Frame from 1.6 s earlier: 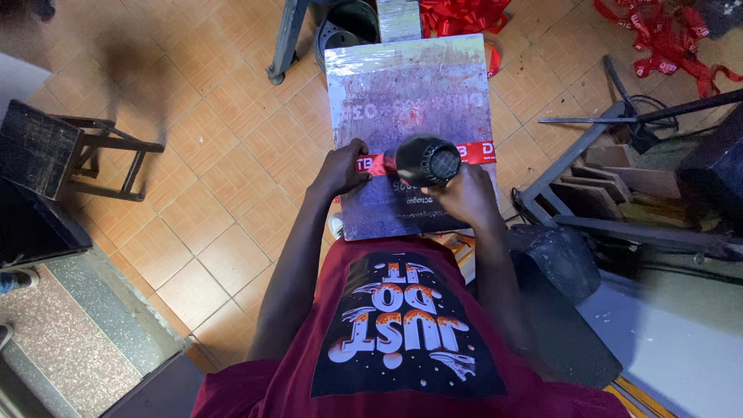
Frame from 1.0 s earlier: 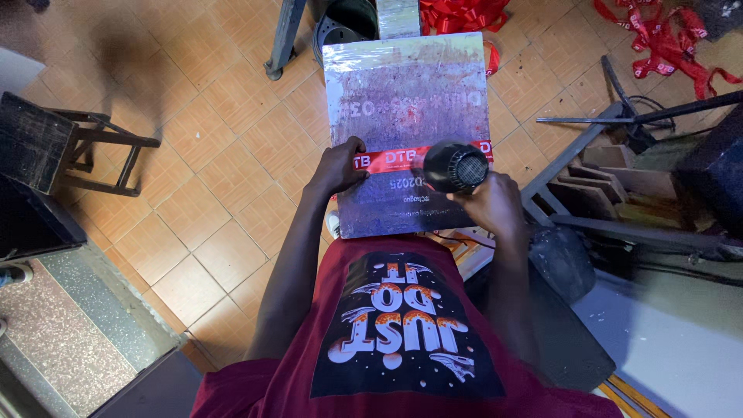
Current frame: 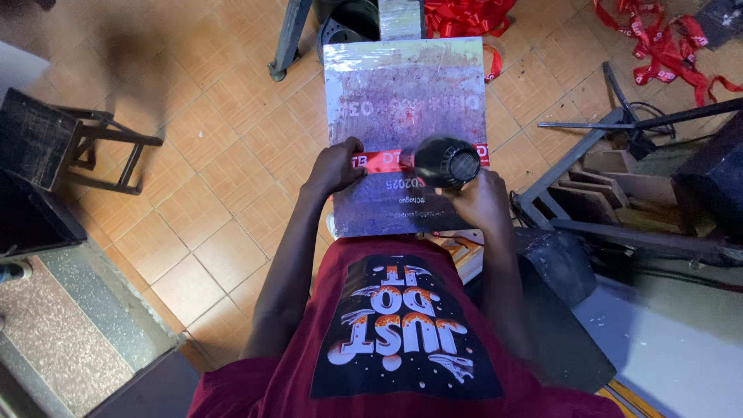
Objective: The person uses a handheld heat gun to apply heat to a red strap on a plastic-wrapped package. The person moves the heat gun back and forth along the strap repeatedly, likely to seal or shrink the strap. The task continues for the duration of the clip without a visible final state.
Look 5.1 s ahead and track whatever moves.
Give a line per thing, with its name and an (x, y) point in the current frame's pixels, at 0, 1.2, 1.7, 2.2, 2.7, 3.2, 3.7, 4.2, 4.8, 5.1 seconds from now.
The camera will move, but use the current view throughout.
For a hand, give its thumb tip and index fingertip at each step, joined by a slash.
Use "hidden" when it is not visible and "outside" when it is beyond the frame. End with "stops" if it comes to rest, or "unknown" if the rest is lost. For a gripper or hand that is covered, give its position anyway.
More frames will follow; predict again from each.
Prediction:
black heat gun: (445, 163) (445, 156) (451, 162) (437, 159) (457, 162) (432, 172) (437, 160) (453, 162) (457, 157) (452, 167)
right hand: (437, 187)/(462, 185) (437, 179)/(463, 178) (445, 184)/(465, 185) (430, 184)/(454, 182) (452, 185)/(471, 186) (434, 196)/(450, 190) (439, 187)/(456, 184) (453, 185)/(473, 188) (454, 184)/(476, 183) (448, 190)/(469, 189)

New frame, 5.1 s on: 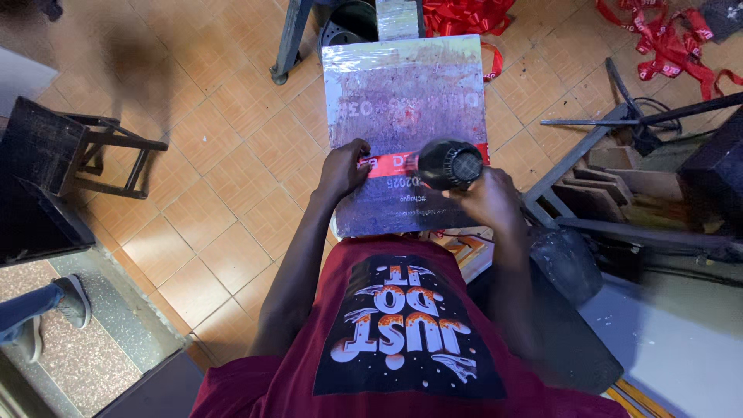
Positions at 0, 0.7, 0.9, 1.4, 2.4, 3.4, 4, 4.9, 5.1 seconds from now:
black heat gun: (449, 165) (465, 156) (469, 157) (448, 150) (435, 149) (428, 154) (457, 153) (429, 151) (421, 152)
red printed strap: (403, 164) (412, 157) (407, 148) (399, 155) (393, 154) (382, 155) (397, 150) (383, 155) (377, 155)
left hand: (368, 167)/(367, 150) (399, 155)/(398, 146) (365, 144)/(360, 140) (372, 158)/(365, 150) (360, 163)/(366, 148) (357, 153)/(360, 143) stops
right hand: (446, 187)/(467, 186) (457, 181)/(478, 182) (461, 183)/(479, 185) (438, 172)/(464, 175) (432, 175)/(452, 175) (423, 178)/(441, 172) (449, 179)/(469, 177) (426, 177)/(445, 170) (420, 180)/(438, 169)

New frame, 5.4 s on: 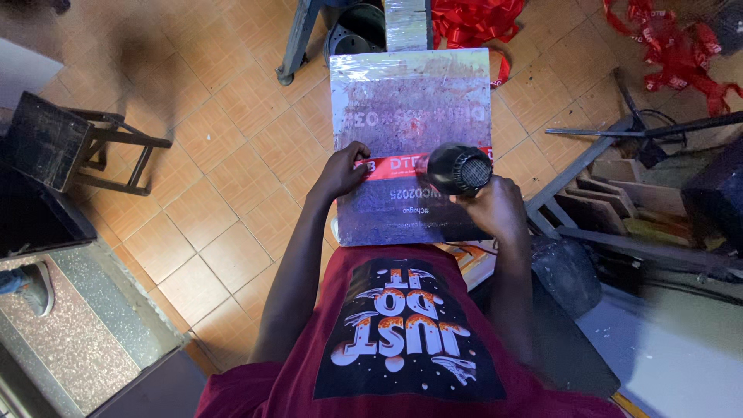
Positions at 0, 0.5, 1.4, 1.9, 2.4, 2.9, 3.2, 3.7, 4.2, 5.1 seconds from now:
black heat gun: (457, 170) (455, 166) (466, 162) (484, 164) (451, 158) (432, 162) (455, 160) (443, 155) (453, 165) (467, 172)
left hand: (368, 167)/(367, 154) (383, 168)/(387, 156) (367, 161)/(363, 142) (367, 161)/(363, 142) (367, 161)/(363, 142) (369, 161)/(364, 142) (368, 160)/(363, 142) (367, 160)/(363, 143) (367, 160)/(363, 142) (372, 165)/(366, 145)
right hand: (452, 197)/(478, 198) (447, 189)/(468, 189) (448, 192)/(467, 196) (459, 194)/(468, 189) (444, 178)/(455, 189) (437, 186)/(456, 180) (456, 184)/(477, 183) (435, 182)/(461, 178) (447, 188)/(474, 188) (459, 197)/(486, 204)

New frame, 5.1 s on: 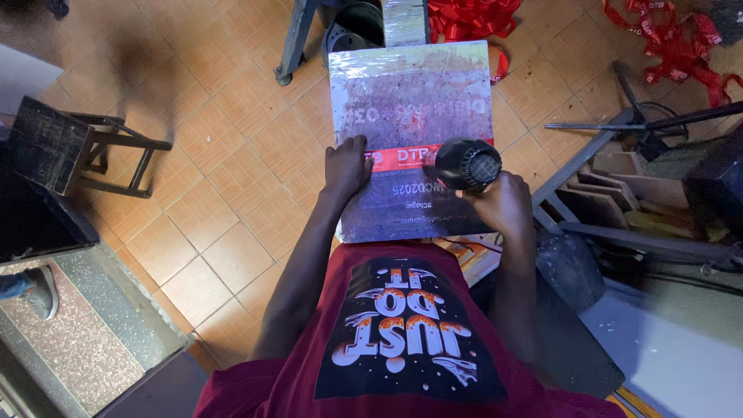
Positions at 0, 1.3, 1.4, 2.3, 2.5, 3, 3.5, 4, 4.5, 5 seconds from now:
black heat gun: (467, 165) (452, 157) (455, 159) (465, 159) (459, 162) (449, 168) (458, 154) (458, 160) (439, 160) (452, 160)
red printed strap: (410, 157) (409, 159) (409, 158) (409, 158) (411, 157) (404, 159) (410, 158) (411, 159) (391, 162) (400, 159)
right hand: (459, 189)/(486, 196) (447, 182)/(473, 181) (447, 184)/(473, 184) (455, 186)/(483, 184) (453, 190)/(477, 184) (450, 196)/(469, 187) (448, 179)/(474, 180) (458, 189)/(480, 185) (437, 184)/(454, 182) (445, 186)/(470, 180)

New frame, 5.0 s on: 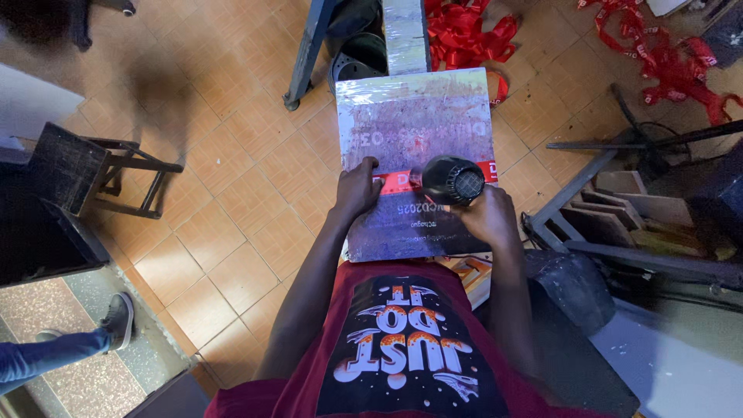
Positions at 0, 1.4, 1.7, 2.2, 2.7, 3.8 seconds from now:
right hand: (446, 206)/(470, 200) (440, 204)/(470, 201) (447, 204)/(473, 202) (447, 202)/(477, 201) (457, 202)/(485, 202) (454, 203)/(476, 200)

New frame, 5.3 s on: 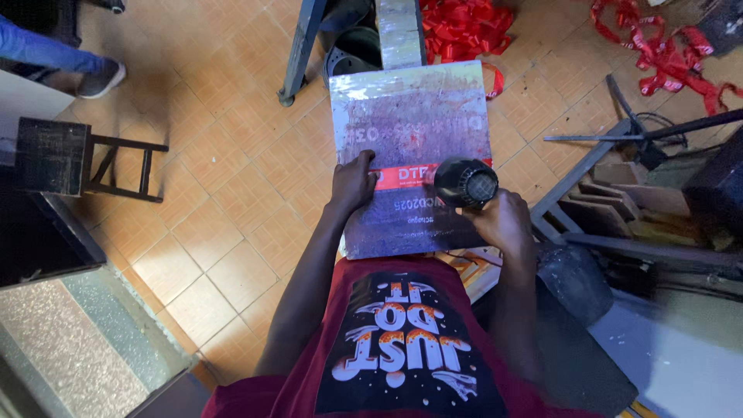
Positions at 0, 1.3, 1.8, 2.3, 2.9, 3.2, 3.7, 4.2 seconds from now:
black heat gun: (464, 182) (466, 178) (448, 174) (462, 180) (445, 180) (469, 178) (433, 182) (471, 187)
red printed strap: (413, 176) (408, 179) (406, 179) (412, 179) (404, 179) (413, 179) (392, 181) (414, 178)
left hand: (376, 174)/(371, 156) (360, 176)/(353, 161) (386, 175)/(380, 156) (378, 171)/(378, 156) (382, 175)/(379, 156) stops
right hand: (460, 207)/(481, 205) (456, 204)/(485, 201) (446, 197)/(469, 193) (459, 206)/(481, 201) (444, 206)/(466, 197) (466, 203)/(485, 200) (436, 211)/(454, 200) (464, 210)/(491, 213)

